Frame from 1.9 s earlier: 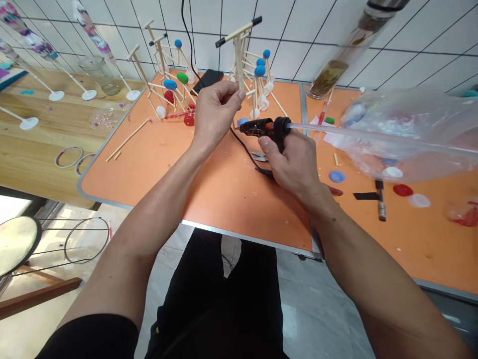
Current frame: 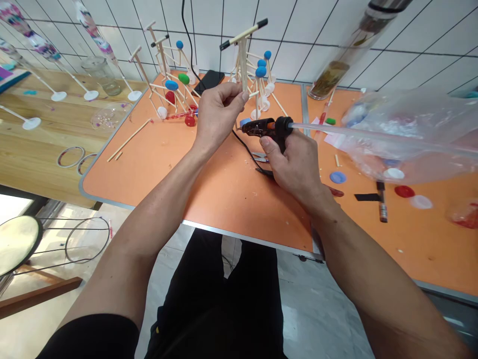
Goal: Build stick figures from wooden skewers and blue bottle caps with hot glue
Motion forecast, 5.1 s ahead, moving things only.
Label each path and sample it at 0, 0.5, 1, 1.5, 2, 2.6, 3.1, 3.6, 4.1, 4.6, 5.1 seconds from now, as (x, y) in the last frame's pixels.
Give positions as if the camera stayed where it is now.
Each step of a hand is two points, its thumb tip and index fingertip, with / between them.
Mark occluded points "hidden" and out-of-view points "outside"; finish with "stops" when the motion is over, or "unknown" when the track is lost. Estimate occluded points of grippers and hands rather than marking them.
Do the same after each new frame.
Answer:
wooden skewer frame with black-tipped handlebar and blue cap wheel: (245, 85) (246, 85) (247, 86) (248, 86) (250, 87) (233, 82) (230, 79) (233, 81) stops
black hot glue gun: (272, 129) (272, 129) (272, 129) (272, 129) (272, 130) (280, 123) stops
left hand: (249, 95)/(240, 109) (251, 93)/(243, 108) (250, 93)/(241, 108) (252, 93)/(244, 107) (251, 96)/(246, 108) (238, 91)/(235, 103) (238, 87)/(232, 101) (247, 91)/(239, 103) (244, 87)/(234, 104) (244, 89)/(236, 105) (240, 90)/(236, 105)
right hand: (260, 134)/(257, 130) (259, 134)/(256, 130) (259, 134)/(256, 131) (261, 134)/(253, 127) (260, 135)/(252, 127) (268, 130)/(263, 125) (269, 129)/(265, 124) (268, 131)/(263, 124) stops

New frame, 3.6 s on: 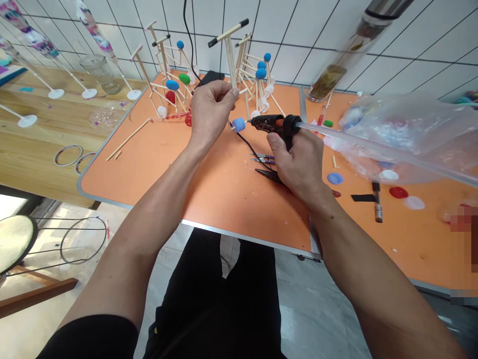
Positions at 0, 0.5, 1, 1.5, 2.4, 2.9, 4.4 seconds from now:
black hot glue gun: (279, 126) (279, 125) (278, 126) (278, 126) (275, 128) (278, 126) (314, 109)
left hand: (248, 92)/(239, 104) (244, 88)/(235, 105) (244, 90)/(236, 106) (241, 90)/(236, 106) (242, 93)/(236, 109) (237, 89)/(234, 102) (244, 89)/(236, 100)
right hand: (268, 131)/(263, 125) (268, 131)/(264, 124) (266, 132)/(263, 126) (265, 131)/(264, 126) (265, 135)/(262, 128) (266, 134)/(262, 126) (304, 105)/(304, 128)

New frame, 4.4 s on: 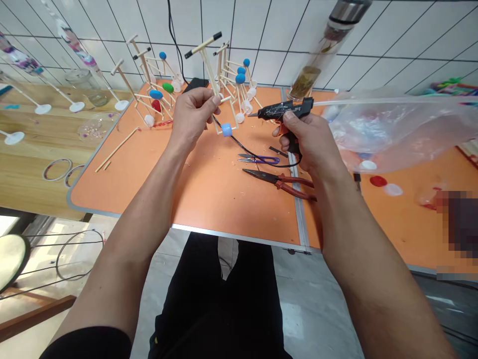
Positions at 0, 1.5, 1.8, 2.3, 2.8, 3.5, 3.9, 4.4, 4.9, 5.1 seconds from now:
wooden skewer frame with black-tipped handlebar and blue cap wheel: (214, 90) (201, 100) (202, 100) (203, 100) (216, 107) (245, 126) (255, 122) stops
black hot glue gun: (286, 112) (326, 126) (328, 126) (316, 131) (374, 98) stops
left hand: (223, 96)/(216, 106) (205, 102)/(204, 108) (204, 104)/(203, 110) (205, 104)/(204, 109) (224, 107)/(217, 115) (260, 129)/(243, 137) (255, 118)/(240, 132) (255, 124)/(239, 135) stops
right hand: (280, 107)/(283, 128) (281, 132)/(281, 137) (282, 136)/(286, 144) (286, 138)/(291, 144) (275, 128)/(274, 134) (248, 133)/(250, 139) (259, 127)/(260, 133) stops

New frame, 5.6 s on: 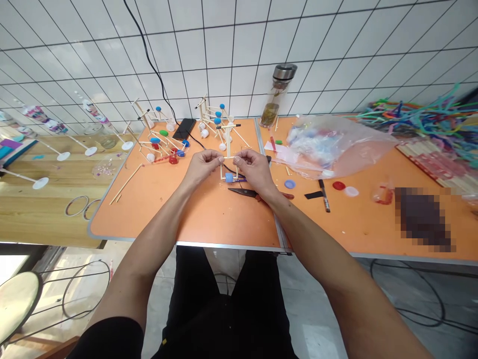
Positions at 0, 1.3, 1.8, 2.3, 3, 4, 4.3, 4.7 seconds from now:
wooden skewer frame with black-tipped handlebar and blue cap wheel: (229, 154) (221, 156) (215, 151) stops
dark smartphone: (422, 217) (422, 217) (422, 217) (422, 217) (420, 215) (356, 249) (331, 239) (316, 208)
left hand: (231, 159)/(223, 160) (231, 159)/(222, 165) (225, 154)/(217, 160) stops
right hand: (233, 159)/(234, 161) (227, 164)/(230, 165) (285, 153)/(292, 139) (379, 217)/(461, 216) (389, 217)/(461, 216) (344, 257)/(396, 252) (326, 252)/(365, 239) (310, 220)/(344, 207)

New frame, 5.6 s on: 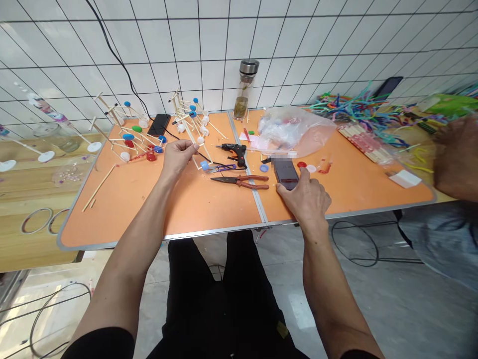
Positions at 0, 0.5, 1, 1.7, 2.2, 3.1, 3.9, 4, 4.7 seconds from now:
right hand: (281, 185)/(303, 172) (203, 140)/(210, 130) (204, 135)/(203, 139) (197, 146)/(203, 149) (198, 145)/(204, 150) (204, 136)/(207, 145) (200, 140)/(207, 148) stops

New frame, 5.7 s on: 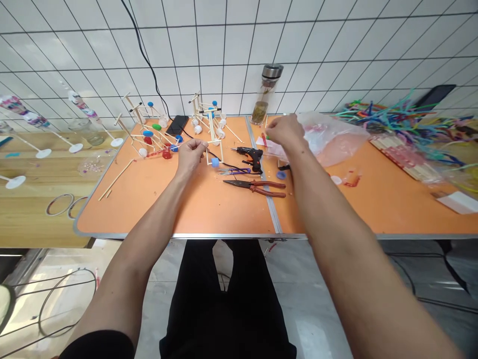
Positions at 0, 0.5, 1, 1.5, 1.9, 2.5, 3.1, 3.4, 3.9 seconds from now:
clear plastic bag of bottle caps: (326, 138) (318, 135) (311, 133) (304, 132) stops

